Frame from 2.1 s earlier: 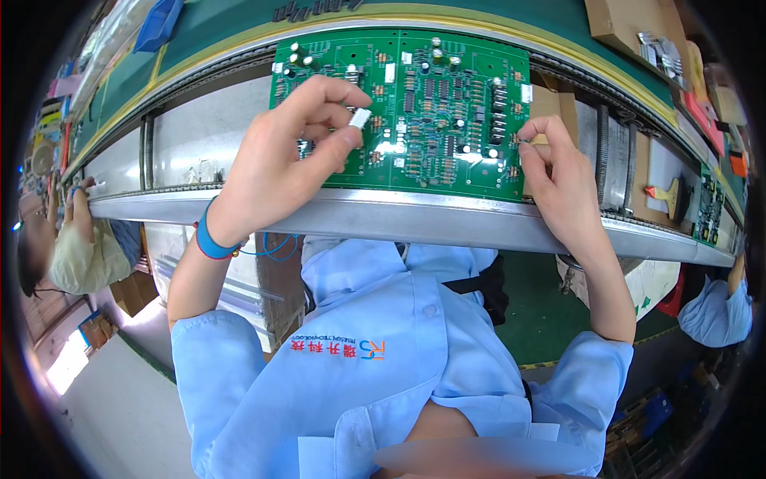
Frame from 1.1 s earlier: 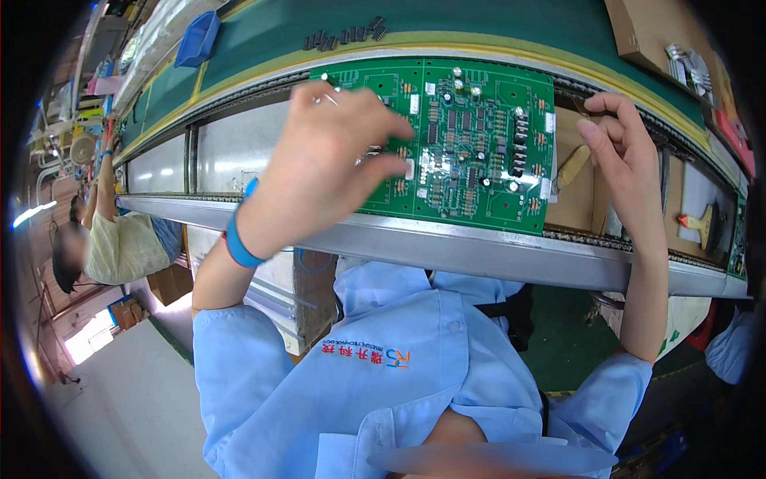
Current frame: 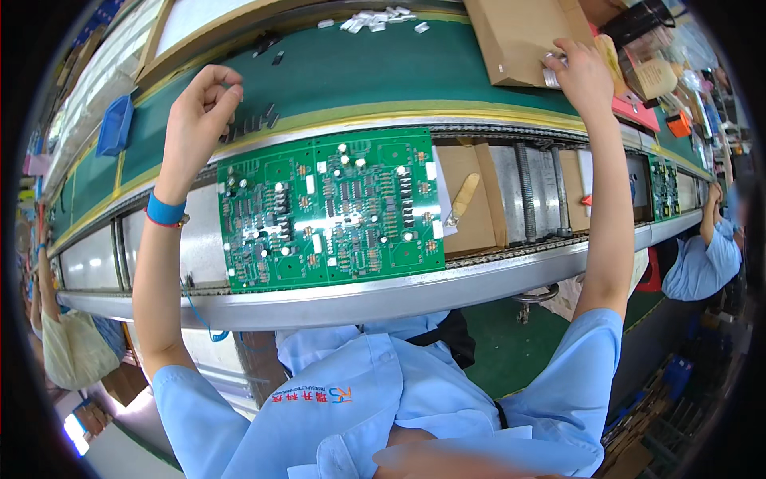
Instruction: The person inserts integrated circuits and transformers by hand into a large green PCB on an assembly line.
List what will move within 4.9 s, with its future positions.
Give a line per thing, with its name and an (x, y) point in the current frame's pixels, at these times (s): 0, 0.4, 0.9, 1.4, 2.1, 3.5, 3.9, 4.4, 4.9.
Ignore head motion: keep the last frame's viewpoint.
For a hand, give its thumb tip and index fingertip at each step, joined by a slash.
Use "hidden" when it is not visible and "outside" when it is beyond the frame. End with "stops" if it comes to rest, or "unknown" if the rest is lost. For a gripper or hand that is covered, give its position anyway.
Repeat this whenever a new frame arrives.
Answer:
small black component: (232, 86) (285, 141) hidden hidden hidden hidden hidden hidden hidden
small black component: hidden hidden hidden hidden hidden hidden hidden (211, 126) (226, 184)
silver heat sink with transistor: (554, 74) (521, 43) (543, 35) (535, 59) (525, 64) (349, 140) stops
silver heat sink with transistor: hidden hidden hidden hidden hidden hidden hidden (555, 72) (465, 37)
left hand: (240, 90)/(238, 90) (273, 145)/(278, 133) (333, 168)/(334, 160) (332, 169)/(335, 164) (332, 170)/(334, 166) (243, 66)/(253, 58) (213, 112)/(222, 103) (206, 130)/(210, 114) (220, 189)/(215, 181)
right hand: (550, 56)/(556, 40) (516, 42)/(511, 23) (558, 31)/(533, 20) (561, 63)/(541, 59) (579, 115)/(567, 107) (377, 147)/(344, 117) (446, 88)/(431, 45) (547, 48)/(544, 32) (482, 28)/(462, 11)

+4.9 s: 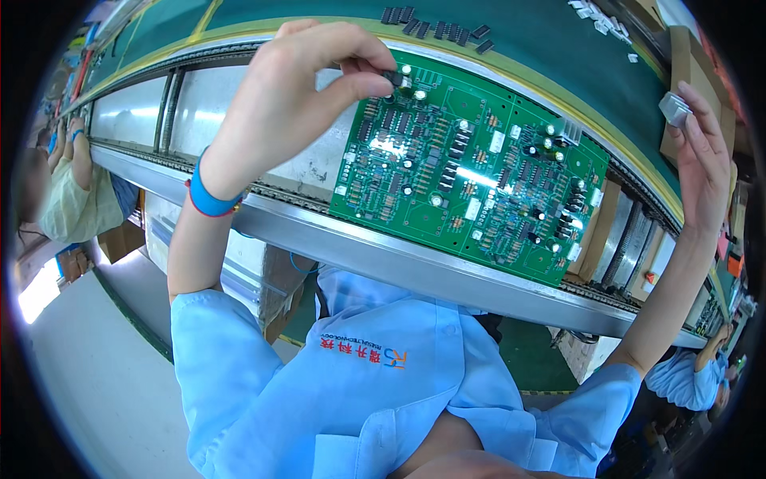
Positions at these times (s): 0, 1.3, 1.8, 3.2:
silver heat sink with transistor: (675, 109) (584, 79) (431, 63) (428, 64)
left hand: (379, 81)/(377, 67) (373, 61)/(383, 51) (359, 37)/(346, 31) (340, 37)/(338, 34)
right hand: (691, 116)/(677, 82) (614, 74)/(582, 44) (461, 73)/(448, 38) unknown

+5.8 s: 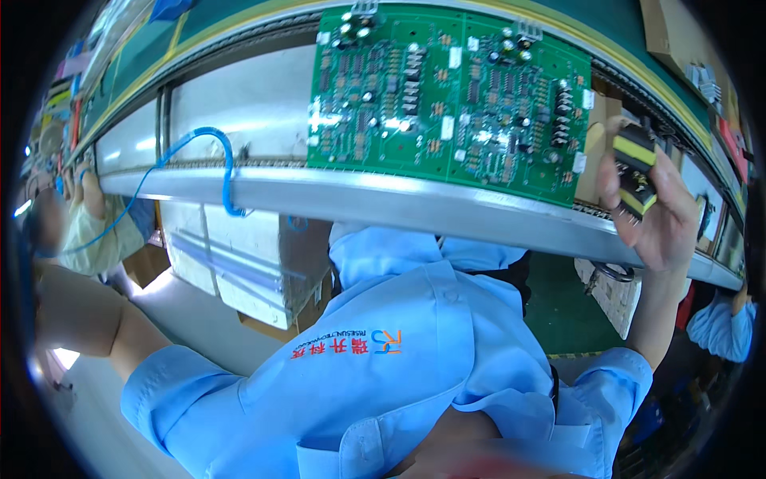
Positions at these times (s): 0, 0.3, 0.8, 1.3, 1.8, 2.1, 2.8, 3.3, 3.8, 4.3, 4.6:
yellow and black transformer: hidden hidden hidden hidden (355, 116) (378, 102) (400, 30) (401, 33) (412, 35) (415, 39) (590, 80)
yellow and black transformer: (634, 148) (638, 181) (618, 208) (563, 190) (542, 179) stops
yellow and black transformer: (636, 196) (631, 208) (629, 225) (603, 211) (606, 174) (607, 152) (604, 104) (598, 108) (589, 79) (563, 72) (565, 73)
right hand: (657, 155)/(599, 118) (657, 195)/(612, 134) (626, 226)/(607, 173) (564, 210)/(568, 168) (557, 199)/(547, 160) (562, 196)/(547, 157) (629, 95)/(585, 64) (611, 112)/(588, 71) (599, 86)/(579, 56) (580, 83)/(556, 28) (580, 87)/(554, 27)

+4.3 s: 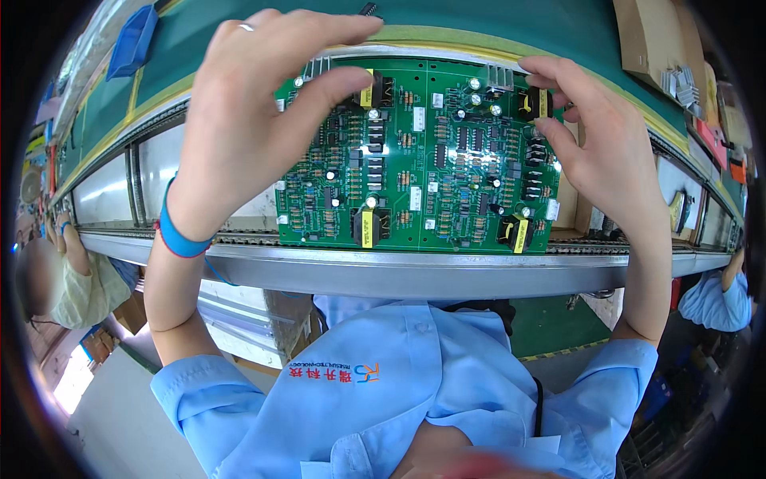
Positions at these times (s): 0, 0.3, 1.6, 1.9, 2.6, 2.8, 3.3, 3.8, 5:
large green circuit board: (426, 156) (426, 156) (565, 173) (573, 184) stops
yellow and black transformer: (372, 91) (577, 121) stops
yellow and black transformer: (534, 104) (539, 107) hidden hidden hidden (646, 149) stops
black integrated circuit chip: hidden hidden (428, 16) (443, 29) (602, 110) (619, 232) (606, 245) stops
left hand: (344, 80)/(373, 25) (260, 84)/(270, 46) (458, 231)/(442, 188) (362, 220)/(369, 174) (345, 217)/(362, 186) (344, 217)/(360, 189) (333, 197)/(349, 168) (331, 199)/(341, 170) (326, 197)/(340, 168)
right hand: (553, 119)/(527, 62) (553, 123)/(524, 61) (432, 32)/(426, 2) (455, 27)/(458, 11) (606, 120)/(615, 118) (620, 231)/(625, 229) (609, 245)/(613, 250) stops

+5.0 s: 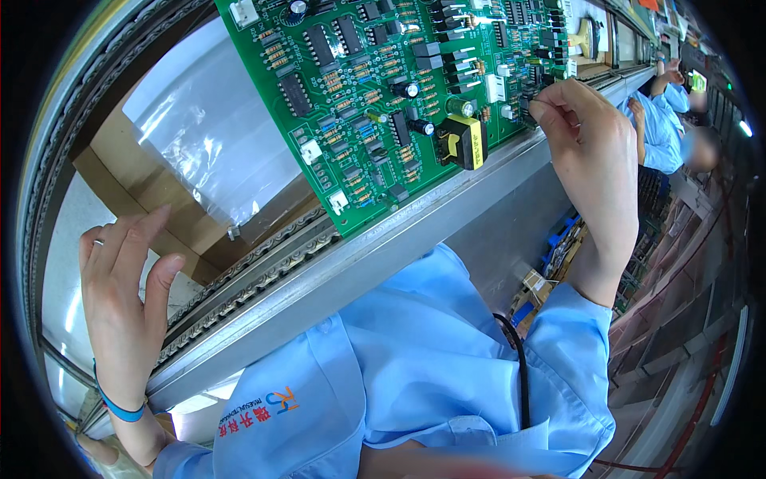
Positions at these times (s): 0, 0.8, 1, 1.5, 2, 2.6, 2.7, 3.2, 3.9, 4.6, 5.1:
large green circuit board: (467, 66) (467, 66) (467, 66) (467, 66) (467, 66) (457, 46) (481, 40) (544, 56) stops
black integrated circuit chip: hidden hidden hidden hidden hidden (494, 24) (519, 87) (513, 108) stops
left hand: (166, 259)/(156, 215) (200, 241)/(182, 232) (195, 239)/(177, 234) (192, 237)/(170, 229) (193, 243)/(174, 226) (330, 232)/(331, 218) (350, 216)/(347, 207) (358, 217)/(384, 169) (177, 293)/(158, 245) (166, 286)/(149, 238) (166, 286)/(149, 239)

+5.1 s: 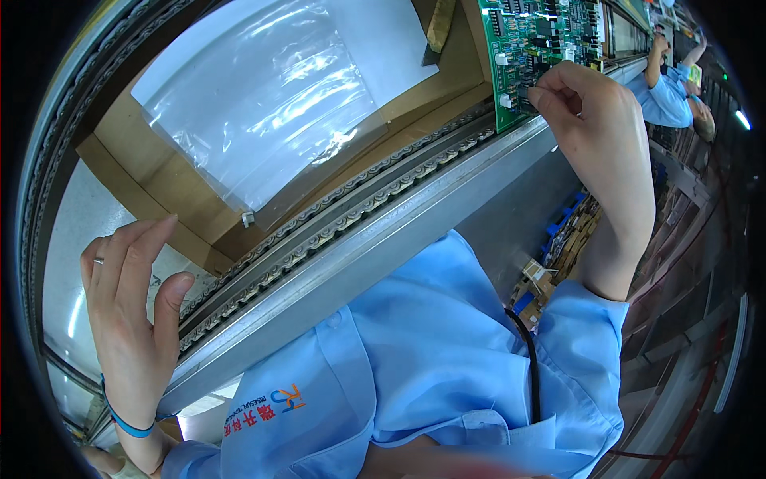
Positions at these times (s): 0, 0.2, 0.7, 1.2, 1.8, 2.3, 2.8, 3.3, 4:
left hand: (179, 274)/(162, 224) (181, 273)/(161, 222) (181, 273)/(163, 222) (171, 264)/(156, 214) (171, 268)/(159, 219) (170, 267)/(158, 219) (170, 268)/(159, 218) (168, 265)/(155, 216) (163, 261)/(150, 211)

